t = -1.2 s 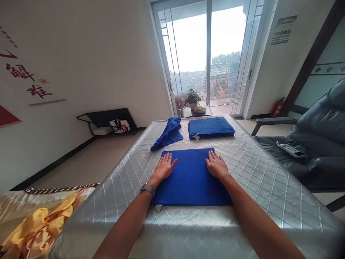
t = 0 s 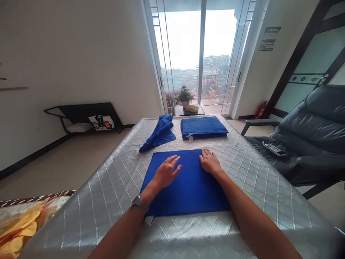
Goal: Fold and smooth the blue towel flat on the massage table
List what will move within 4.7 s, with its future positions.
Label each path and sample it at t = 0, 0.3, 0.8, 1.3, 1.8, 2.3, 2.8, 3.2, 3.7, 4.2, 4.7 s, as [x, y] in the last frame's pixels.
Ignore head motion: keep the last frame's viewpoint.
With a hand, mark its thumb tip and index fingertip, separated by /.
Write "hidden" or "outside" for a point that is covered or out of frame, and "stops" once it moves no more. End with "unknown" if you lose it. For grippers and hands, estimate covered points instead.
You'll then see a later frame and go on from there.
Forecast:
left hand: [181, 165]/[181, 157] [212, 158]/[210, 151] [188, 156]/[181, 151] [168, 157]/[161, 152] [164, 156]/[157, 152] [161, 155]/[154, 149] [208, 163]/[201, 155] [174, 164]/[168, 157] [164, 164]/[157, 158] stops
right hand: [200, 156]/[202, 149] [201, 160]/[201, 150] [201, 156]/[202, 149] [201, 156]/[203, 149] [202, 156]/[203, 149] [199, 160]/[202, 152] [200, 162]/[201, 153] [199, 160]/[202, 152] [200, 160]/[202, 152] [202, 167]/[204, 158] [202, 169]/[205, 160]

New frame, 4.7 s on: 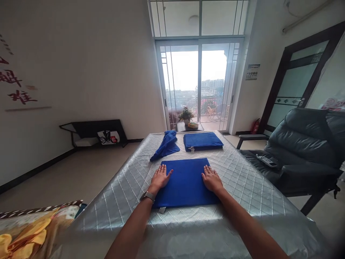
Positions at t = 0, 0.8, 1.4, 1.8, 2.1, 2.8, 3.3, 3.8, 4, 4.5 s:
left hand: [172, 169]/[164, 166] [182, 176]/[175, 171] [173, 178]/[166, 172] [174, 178]/[167, 171] [206, 183]/[202, 174] unknown
right hand: [202, 174]/[204, 167] [202, 174]/[204, 167] [203, 178]/[205, 170] [203, 181]/[206, 173] [204, 182]/[205, 173] [204, 181]/[205, 173] [205, 190]/[207, 180] stops

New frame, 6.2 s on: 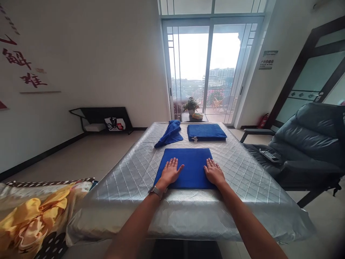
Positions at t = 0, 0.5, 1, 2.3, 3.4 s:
left hand: [183, 166]/[177, 160] [175, 165]/[168, 159] [174, 166]/[167, 160] [175, 154]/[169, 151] [194, 155]/[191, 151]
right hand: [205, 166]/[207, 160] [204, 164]/[207, 159] [203, 157]/[206, 152] unknown

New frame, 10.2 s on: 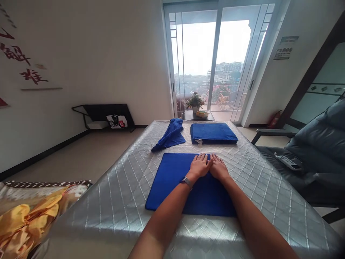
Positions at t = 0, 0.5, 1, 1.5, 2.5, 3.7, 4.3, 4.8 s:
left hand: [211, 161]/[208, 155] [180, 158]/[176, 153] [177, 157]/[170, 153] [176, 157]/[170, 153] [198, 164]/[191, 158] [176, 164]/[169, 158] [210, 171]/[203, 161] [181, 170]/[174, 163]
right hand: [210, 162]/[210, 155] [208, 161]/[211, 155] [208, 161]/[211, 154] [208, 160]/[211, 154] [208, 160]/[210, 154] [210, 170]/[213, 162] stops

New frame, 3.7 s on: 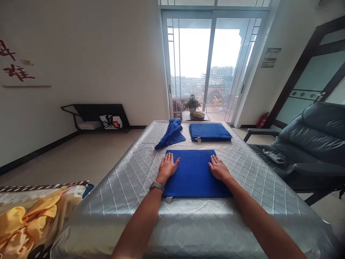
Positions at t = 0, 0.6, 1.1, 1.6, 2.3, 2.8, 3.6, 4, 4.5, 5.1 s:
left hand: [179, 158]/[171, 154] [210, 163]/[203, 156] [184, 163]/[176, 158] [177, 164]/[168, 159] [221, 170]/[216, 163] [180, 172]/[172, 164] [179, 172]/[172, 164] [224, 190]/[217, 176] [178, 185]/[170, 173] unknown
right hand: [209, 163]/[211, 157] [210, 163]/[211, 156] [210, 163]/[211, 156] [211, 169]/[212, 161] [212, 174]/[211, 163] unknown

